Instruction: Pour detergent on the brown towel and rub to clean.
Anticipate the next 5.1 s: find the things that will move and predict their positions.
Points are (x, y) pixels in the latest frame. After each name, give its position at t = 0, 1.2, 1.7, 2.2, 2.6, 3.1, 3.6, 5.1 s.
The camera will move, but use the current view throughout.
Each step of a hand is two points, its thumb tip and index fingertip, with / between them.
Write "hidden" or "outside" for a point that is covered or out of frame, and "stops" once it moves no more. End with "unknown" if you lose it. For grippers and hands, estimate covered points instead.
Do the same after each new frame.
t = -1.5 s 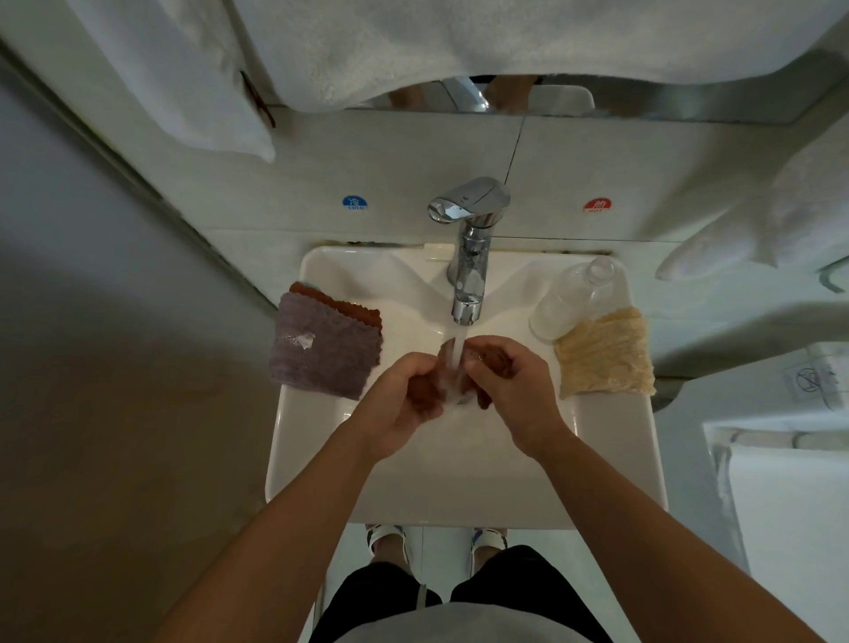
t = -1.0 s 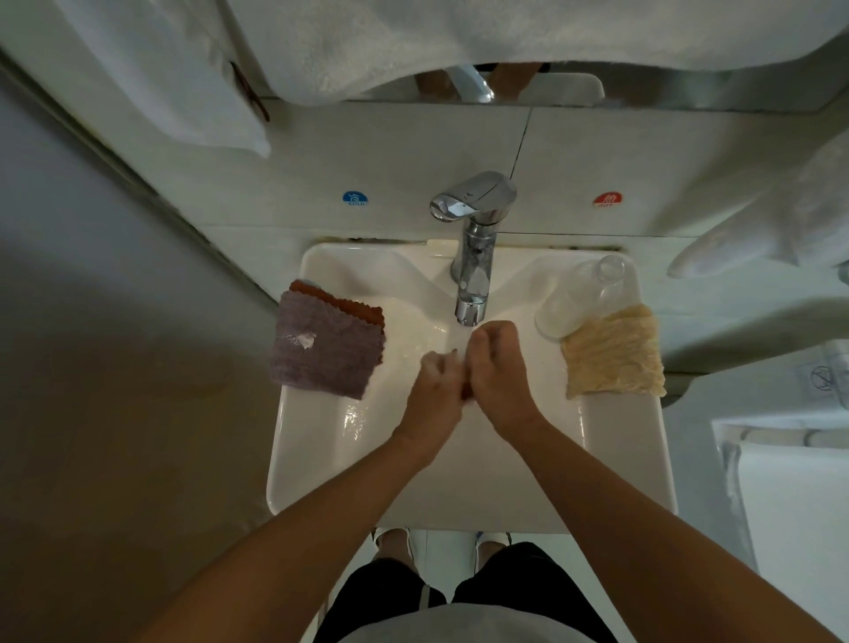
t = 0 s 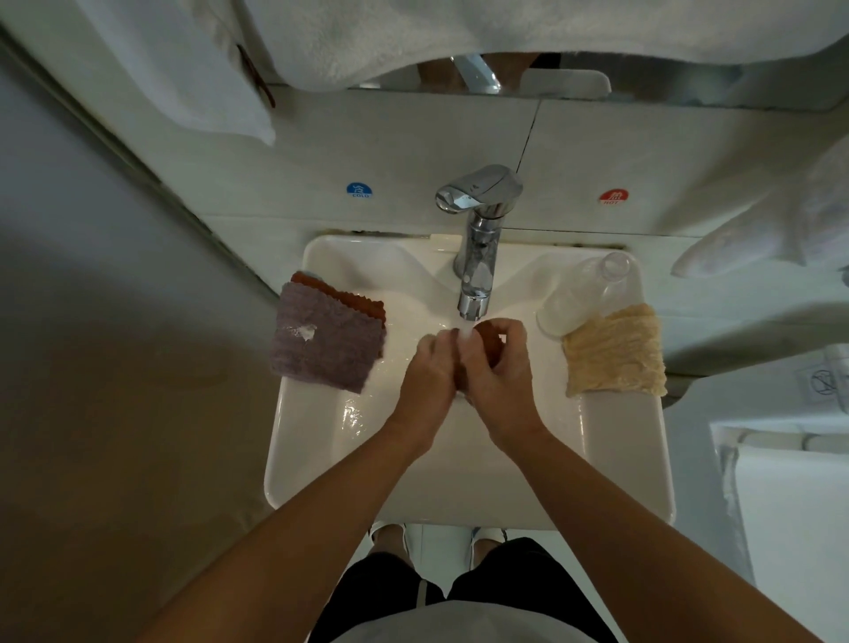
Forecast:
brown towel: (475, 353) (448, 336) (454, 384) (422, 315) (435, 336) (484, 363) (439, 337) (465, 371)
left hand: (453, 327)/(464, 345) (453, 317)/(466, 340) (447, 320)/(451, 323) (435, 324)/(441, 318) (426, 297)/(433, 310) (482, 315)/(486, 329) (435, 308)/(439, 319) (453, 326)/(463, 337)
right hand: (467, 328)/(478, 331) (460, 310)/(476, 304) (460, 327)/(451, 343) (447, 323)/(451, 327) (445, 327)/(440, 341) (486, 315)/(472, 328) (442, 324)/(439, 339) (469, 319)/(465, 332)

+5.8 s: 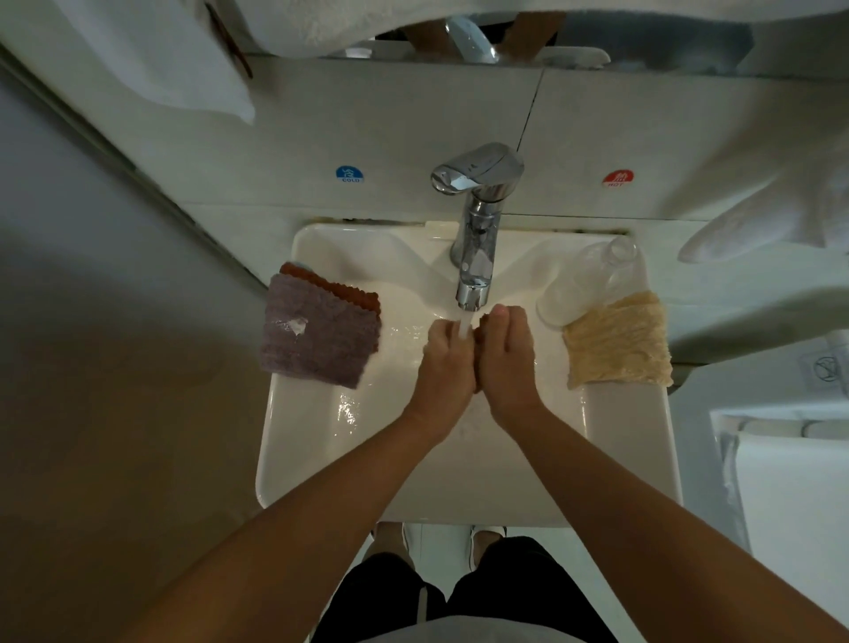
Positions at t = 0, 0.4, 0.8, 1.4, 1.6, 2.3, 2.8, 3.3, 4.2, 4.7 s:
brown towel: (479, 351) (458, 365) (454, 366) (451, 375) (462, 371) (463, 362) (457, 375) (464, 363) (462, 366) (457, 368)
left hand: (463, 322)/(474, 337) (454, 329)/(448, 338) (443, 365)/(434, 349) (434, 322)/(448, 341) (450, 330)/(461, 337) (456, 320)/(454, 326) (442, 322)/(444, 325) (448, 323)/(447, 327) (437, 316)/(456, 335) (451, 316)/(458, 318)
right hand: (497, 310)/(485, 331) (466, 330)/(464, 345) (459, 379)/(466, 355) (454, 328)/(457, 340) (467, 308)/(470, 316) (461, 321)/(448, 323) (453, 326)/(453, 329) (461, 311)/(477, 307) (476, 322)/(473, 329) (461, 321)/(459, 336)

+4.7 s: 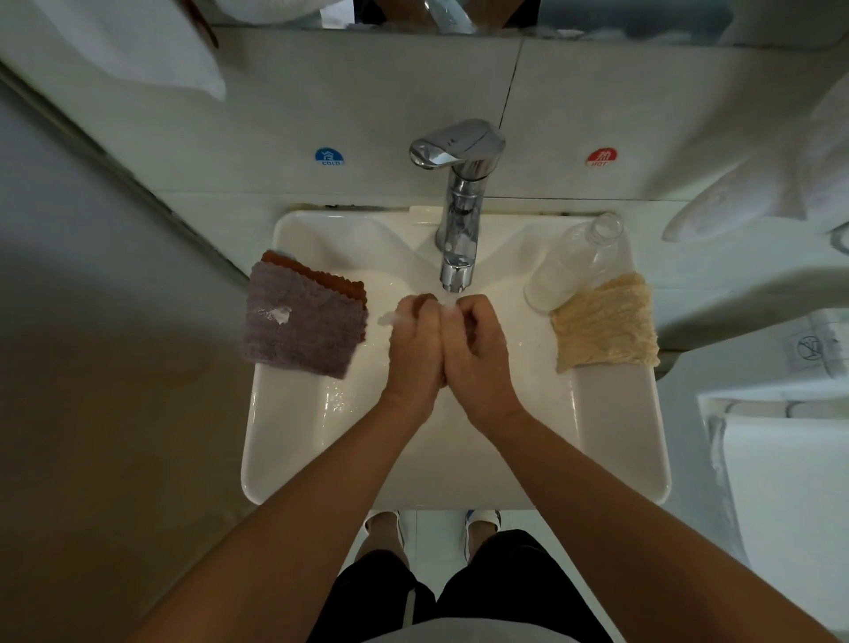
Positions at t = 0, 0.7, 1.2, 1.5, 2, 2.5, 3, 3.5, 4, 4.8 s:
brown towel: (443, 351) (436, 341) (486, 330) (462, 339) (428, 317) (461, 350) (432, 356) (451, 355) (465, 363) (436, 400)
left hand: (436, 299)/(444, 302) (430, 314)/(430, 304) (487, 312)/(482, 314) (459, 283)/(460, 295) (425, 313)/(429, 321) (460, 293)/(453, 292) (426, 344)/(416, 337) (402, 243)/(400, 129) (396, 268)/(373, 187) (418, 326)/(452, 342)
right hand: (446, 304)/(444, 320) (446, 318)/(447, 314) (502, 294)/(491, 309) (474, 282)/(470, 299) (440, 280)/(447, 289) (467, 296)/(472, 312) (429, 348)/(442, 331) (454, 352)/(460, 326) (466, 347)/(470, 309) (444, 315)/(432, 356)

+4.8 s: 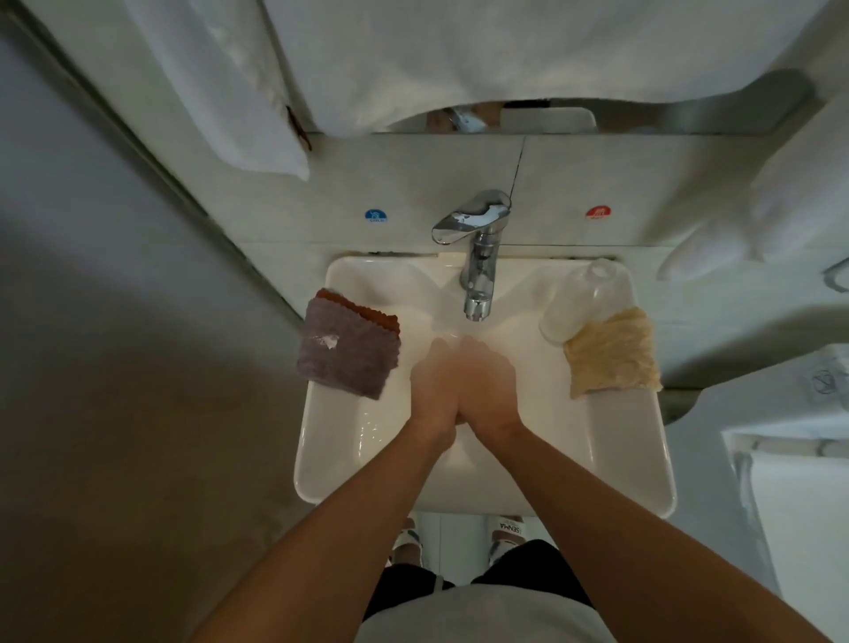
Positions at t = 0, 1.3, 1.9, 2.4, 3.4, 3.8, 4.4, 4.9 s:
brown towel: (460, 414) (465, 371) (472, 386) (468, 415) (483, 371) (489, 367) (479, 354) (485, 348)
left hand: (446, 350)/(473, 365) (465, 374)/(468, 368) (455, 338)/(465, 354) (450, 341)/(472, 374) (477, 353)/(463, 351) (455, 349)/(457, 349) (430, 338)/(427, 339) (428, 327)/(438, 331)
right hand: (467, 341)/(457, 375) (488, 350)/(478, 346) (471, 343)/(470, 370) (472, 342)/(462, 372) (486, 365)/(498, 361) (539, 387)/(520, 341) (548, 332)/(536, 333) (535, 323)/(518, 329)

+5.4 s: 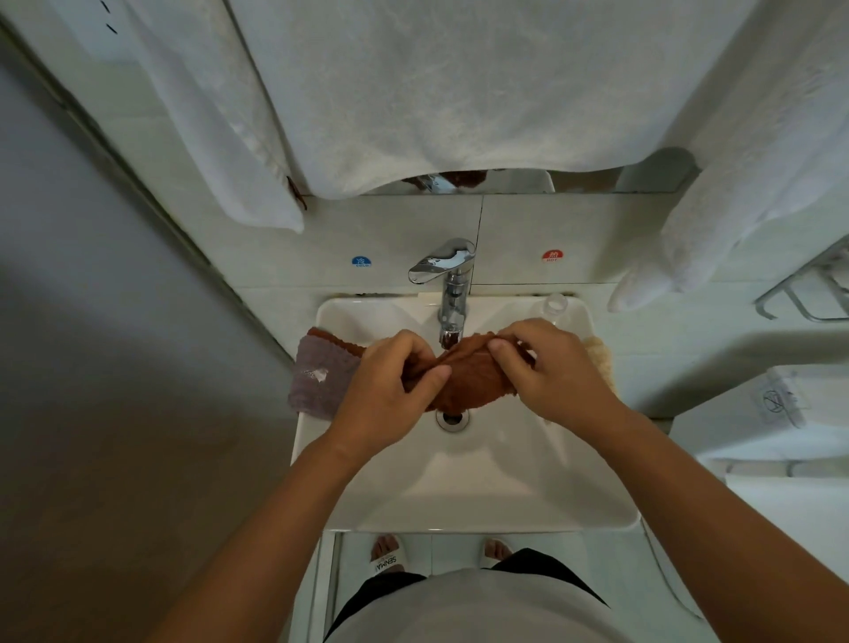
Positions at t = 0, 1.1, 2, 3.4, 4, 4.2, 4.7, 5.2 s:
brown towel: (464, 374) (439, 438) (444, 443) (436, 442) (432, 443) (436, 443) (464, 415) (564, 413)
left hand: (446, 367)/(428, 366) (393, 463)/(395, 451) (387, 472)/(390, 464) (395, 417)/(396, 411) (392, 416)/(395, 408) (390, 410)/(392, 403) (395, 390)/(398, 384) (492, 396)/(512, 392)
right hand: (495, 342)/(496, 355) (527, 445)/(508, 440) (517, 466)/(509, 459) (489, 438)/(485, 425) (483, 446)/(482, 441) (483, 435)/(482, 428) (534, 412)/(529, 389) (656, 411)/(625, 401)

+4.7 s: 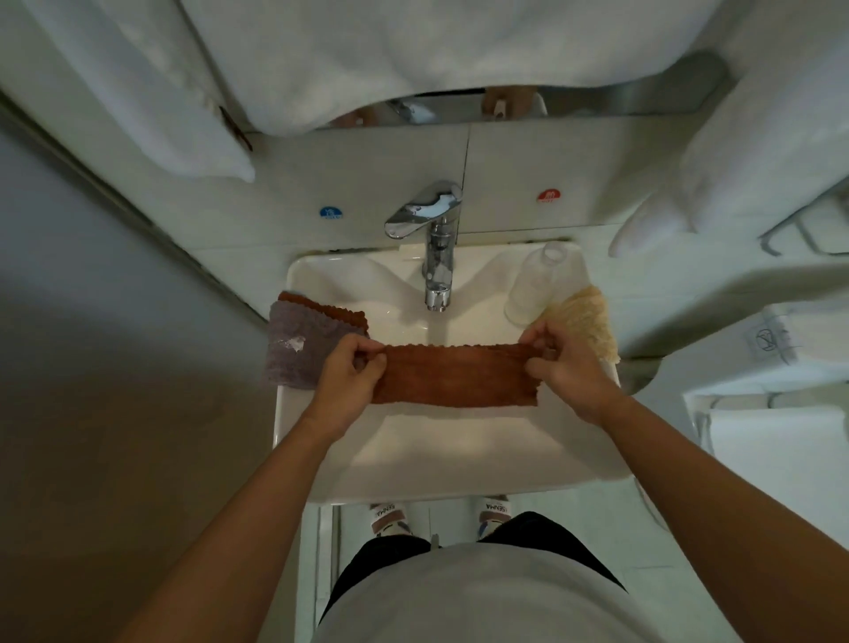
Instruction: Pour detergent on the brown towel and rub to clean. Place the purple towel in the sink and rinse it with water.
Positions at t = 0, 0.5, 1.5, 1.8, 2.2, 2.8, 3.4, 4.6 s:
brown towel: (455, 375) (559, 367) (572, 344) (569, 345) (589, 344) stops
left hand: (380, 356)/(382, 351) (485, 357)/(507, 352) (552, 362)/(550, 339) (542, 358)/(537, 338) (433, 370)/(429, 348) (253, 364)/(255, 360) (269, 359)/(268, 365) (244, 366)/(256, 328)
right hand: (530, 371)/(524, 347) (659, 363)/(627, 356) (640, 349)/(630, 327) (624, 345)/(622, 324) (522, 365)/(516, 350) (383, 375)/(378, 365) (336, 375)/(349, 368) (350, 362)/(343, 339)

